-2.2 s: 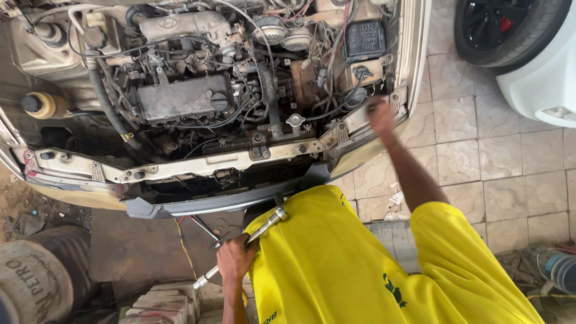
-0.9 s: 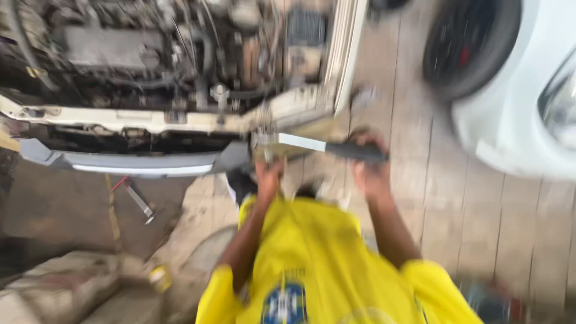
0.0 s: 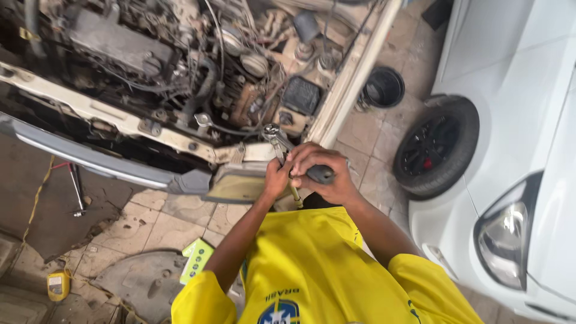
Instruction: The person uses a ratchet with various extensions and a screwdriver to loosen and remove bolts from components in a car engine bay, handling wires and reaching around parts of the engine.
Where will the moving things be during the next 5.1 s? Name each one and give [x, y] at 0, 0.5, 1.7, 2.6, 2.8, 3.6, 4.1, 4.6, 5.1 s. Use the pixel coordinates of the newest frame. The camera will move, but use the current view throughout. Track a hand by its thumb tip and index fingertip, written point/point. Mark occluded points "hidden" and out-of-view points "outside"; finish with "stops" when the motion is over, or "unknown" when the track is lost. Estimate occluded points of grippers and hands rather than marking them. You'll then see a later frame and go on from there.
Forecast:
ratchet wrench with black grip and long socket extension: [279, 144] [179, 49] [217, 57] [218, 73] [218, 76] [212, 72] [202, 69] [227, 72] [235, 86]
left hand: [291, 166]/[290, 167] [226, 98]/[226, 98] [264, 100]/[263, 115] [252, 100]/[256, 105] [252, 101]/[256, 106] [246, 92]/[248, 99] [239, 75]/[243, 77] [246, 80]/[250, 79] [254, 94]/[259, 94]
right hand: [291, 184]/[299, 176] [153, 33]/[161, 27] [203, 37]/[210, 33] [217, 45]/[221, 45] [222, 36]/[225, 36] [225, 25]/[229, 24] [190, 65]/[189, 50] [229, 30]/[233, 26] [227, 72]/[232, 65]

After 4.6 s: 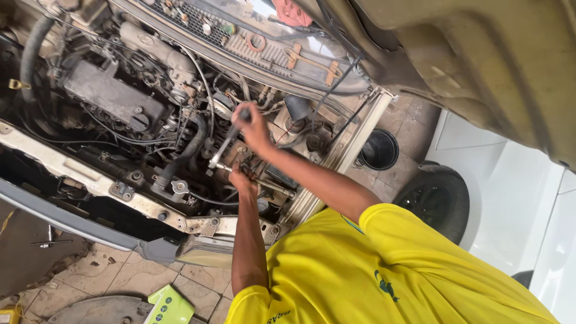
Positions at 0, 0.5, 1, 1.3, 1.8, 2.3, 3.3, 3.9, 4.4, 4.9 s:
ratchet wrench with black grip and long socket extension: [219, 156] [226, 180] [230, 178] [239, 166] [241, 186] [247, 177] [246, 178] [248, 180] [244, 180] [248, 175]
left hand: [238, 160]/[242, 161] [244, 176]/[249, 177] [249, 172]/[251, 180] [255, 178]/[254, 189] [238, 203]/[242, 194] [265, 188]/[263, 197] [263, 184]/[264, 192] [265, 187]/[265, 194] stops
right hand: [232, 121]/[237, 115] [223, 184]/[229, 175] [227, 179]/[229, 177] [266, 124]/[269, 122] [232, 212]/[239, 200] [280, 138]/[279, 138] [265, 175]/[263, 168] [268, 169]/[271, 165] [271, 165]/[271, 164] [280, 144]/[284, 141]

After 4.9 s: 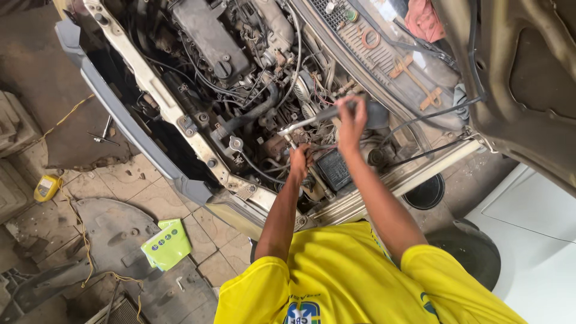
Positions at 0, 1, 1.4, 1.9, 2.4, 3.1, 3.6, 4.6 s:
ratchet wrench with black grip and long socket extension: [292, 128] [294, 122] [281, 135] [290, 122] [286, 131] [292, 129] [283, 146] [294, 133]
right hand: [337, 104]/[342, 102] [348, 83]/[344, 86] [259, 171]/[268, 159] [342, 90]/[342, 88] [298, 130]/[306, 125] [341, 90]/[340, 92] [270, 170]/[277, 161] [324, 122]/[330, 123]

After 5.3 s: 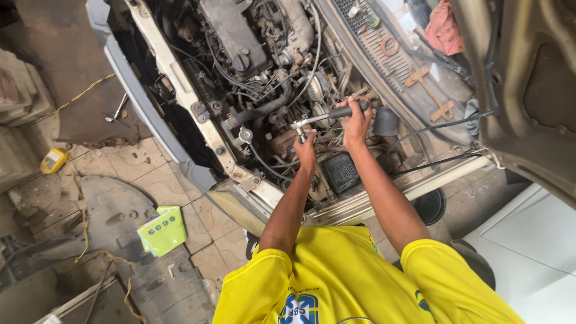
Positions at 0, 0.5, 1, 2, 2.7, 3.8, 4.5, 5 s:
ratchet wrench with black grip and long socket extension: [305, 121] [301, 131] [294, 134] [293, 125] [298, 120] [293, 115] [292, 128] [295, 123]
left hand: [312, 129]/[310, 131] [307, 142]/[303, 149] [304, 147]/[302, 153] [305, 141]/[304, 146] [306, 134]/[305, 139] [304, 131]/[301, 135] [306, 135]/[308, 138] [303, 136]/[303, 141]
right hand: [354, 98]/[355, 99] [352, 100]/[351, 103] [255, 168]/[262, 165] [258, 164]/[262, 160] [353, 90]/[352, 91] [339, 82]/[344, 82] [299, 129]/[302, 129] [346, 96]/[349, 97]

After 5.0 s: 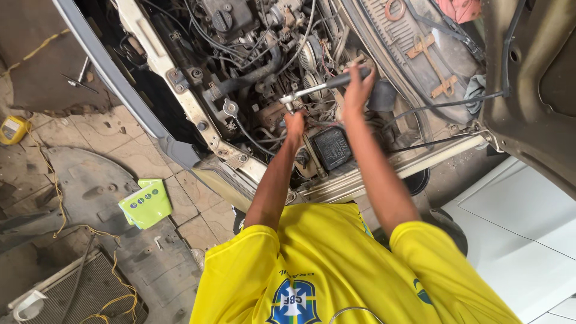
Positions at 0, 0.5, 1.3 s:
ratchet wrench with black grip and long socket extension: [296, 95] [287, 103] [276, 98]
right hand: [352, 64]/[356, 66] [294, 107]/[297, 99] [243, 139]/[252, 127]

